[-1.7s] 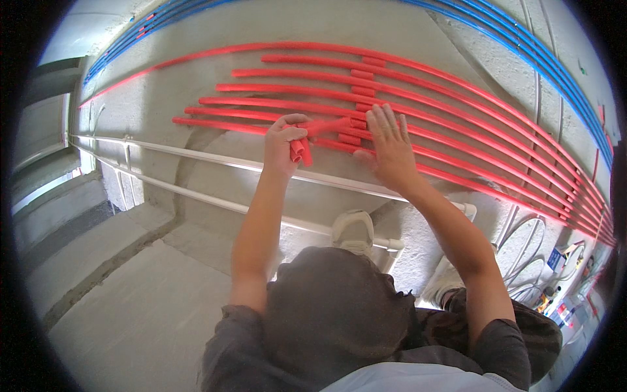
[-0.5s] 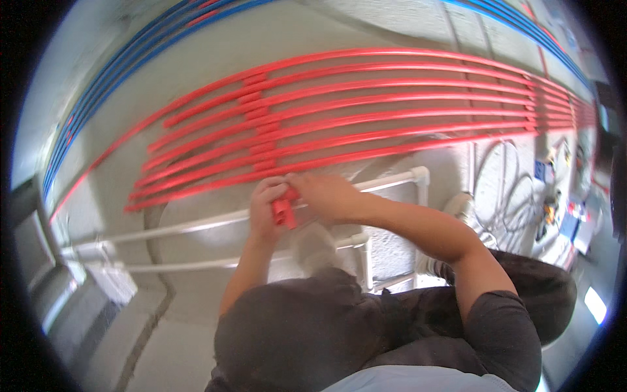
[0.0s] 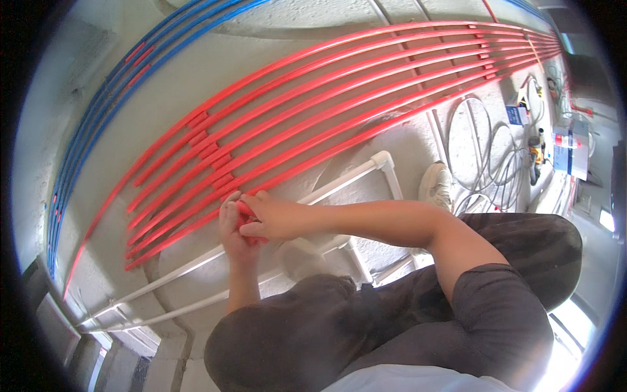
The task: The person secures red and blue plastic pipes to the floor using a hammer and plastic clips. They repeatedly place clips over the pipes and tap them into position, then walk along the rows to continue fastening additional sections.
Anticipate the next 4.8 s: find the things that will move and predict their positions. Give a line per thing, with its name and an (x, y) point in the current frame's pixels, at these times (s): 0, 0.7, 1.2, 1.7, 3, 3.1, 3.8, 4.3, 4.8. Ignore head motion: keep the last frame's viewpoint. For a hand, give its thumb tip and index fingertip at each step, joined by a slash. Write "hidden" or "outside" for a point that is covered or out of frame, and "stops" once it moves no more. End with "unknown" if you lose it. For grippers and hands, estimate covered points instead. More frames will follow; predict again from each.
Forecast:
bunch of short red pipe pieces: (247, 221) (239, 215) (237, 221) (239, 220) (247, 204) (249, 200) (238, 198) (235, 202) (197, 223)
left hand: (227, 205)/(236, 196) (231, 203)/(240, 194) (238, 208)/(238, 196) (258, 208)/(257, 205) (248, 189)/(237, 177) (245, 189)/(234, 179) (236, 187)/(224, 181) (232, 188)/(222, 183) (185, 211)/(176, 207)
right hand: (244, 230)/(245, 208) (234, 228)/(241, 209) (232, 212)/(238, 201) (240, 210)/(239, 202) (250, 199)/(240, 178) (251, 194)/(242, 169) (272, 164)/(264, 129) (268, 164)/(259, 130) (298, 79)/(309, 53)

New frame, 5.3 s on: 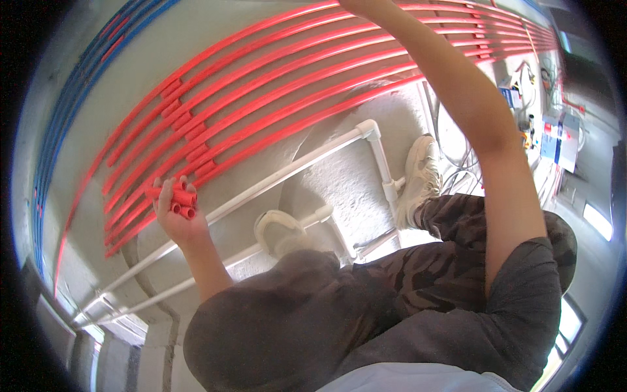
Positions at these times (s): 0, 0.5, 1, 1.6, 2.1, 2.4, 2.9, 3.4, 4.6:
bunch of short red pipe pieces: (178, 199) (187, 178) (173, 139) (355, 45) (326, 87) (324, 79) (352, 115) (291, 170) (288, 211)
left hand: (166, 185)/(158, 178) (180, 164)/(169, 154) (193, 117)/(162, 85) (381, 79)/(346, 34) (353, 108)/(321, 76) (356, 98)/(319, 66) (353, 140)/(354, 106) (285, 198)/(293, 172) (297, 222)/(287, 198)
right hand: outside (478, 77)/(472, 51) (447, 135)/(448, 116) (430, 102)/(431, 85) (433, 87)/(443, 71) (437, 88)/(446, 72) (437, 85)/(446, 70) (439, 82)/(449, 68) (443, 82)/(451, 68)

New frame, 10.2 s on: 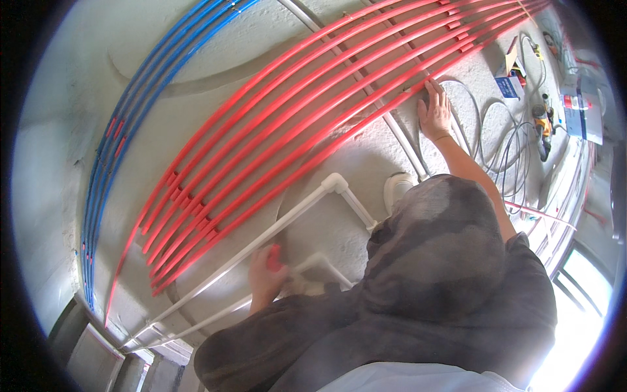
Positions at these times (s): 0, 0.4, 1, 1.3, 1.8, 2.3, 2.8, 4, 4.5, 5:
bunch of short red pipe pieces: (273, 259) (274, 258) (266, 247) (203, 239) (202, 237) (233, 230) (227, 229) (258, 227) stops
left hand: (284, 266)/(274, 247) (286, 266)/(275, 248) (278, 255)/(259, 236) (216, 240)/(195, 224) (218, 240)/(201, 225) (244, 230)/(223, 212) (237, 226)/(224, 212) (263, 219)/(255, 210) (264, 219)/(254, 209) (266, 215)/(257, 208)

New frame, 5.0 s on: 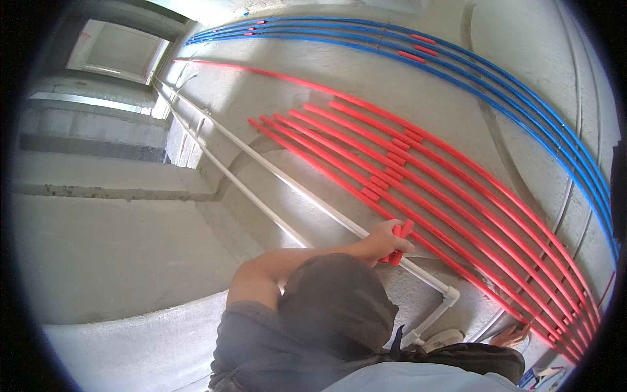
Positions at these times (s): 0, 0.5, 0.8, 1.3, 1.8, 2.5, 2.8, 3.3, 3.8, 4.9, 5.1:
bunch of short red pipe pieces: (399, 241) (400, 242) (400, 242) (400, 242) (397, 241) (391, 245) (386, 237) (457, 204) (528, 327) (507, 342) (523, 331)
left hand: (412, 248)/(409, 232) (414, 249)/(412, 233) (413, 249)/(411, 232) (412, 250)/(411, 232) (411, 248)/(407, 230) (405, 253)/(403, 234) (403, 246)/(408, 225) (455, 220)/(463, 212) (522, 337)/(532, 328) (519, 349)/(516, 353) (537, 332)/(533, 328)

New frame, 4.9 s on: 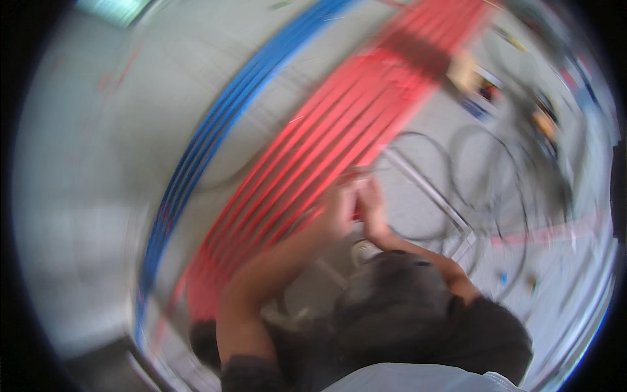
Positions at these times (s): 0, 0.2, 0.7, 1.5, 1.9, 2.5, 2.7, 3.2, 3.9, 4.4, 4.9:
bunch of short red pipe pieces: (357, 201) (346, 180) (222, 278) (194, 360) (127, 322) (309, 99) (315, 74) (330, 132) (357, 209) (359, 203) (366, 206)
left hand: (360, 187)/(375, 184) (350, 159)/(349, 164) (196, 265)/(204, 260) (182, 357)/(207, 337) (115, 293)/(141, 271) (312, 87)/(320, 97) (292, 73)/(322, 70) (315, 117)/(327, 122) (355, 185)/(351, 198) (363, 180)/(355, 194) (372, 180)/(361, 195)
right hand: (360, 186)/(359, 170) (358, 163)/(347, 150) (197, 265)/(200, 254) (286, 333)/(310, 289) (445, 179)/(456, 164) (424, 121)/(433, 104) (431, 123)/(437, 112) (421, 129)/(431, 119) (419, 105)/(427, 98) (405, 96)/(418, 95) (405, 97)/(415, 93)

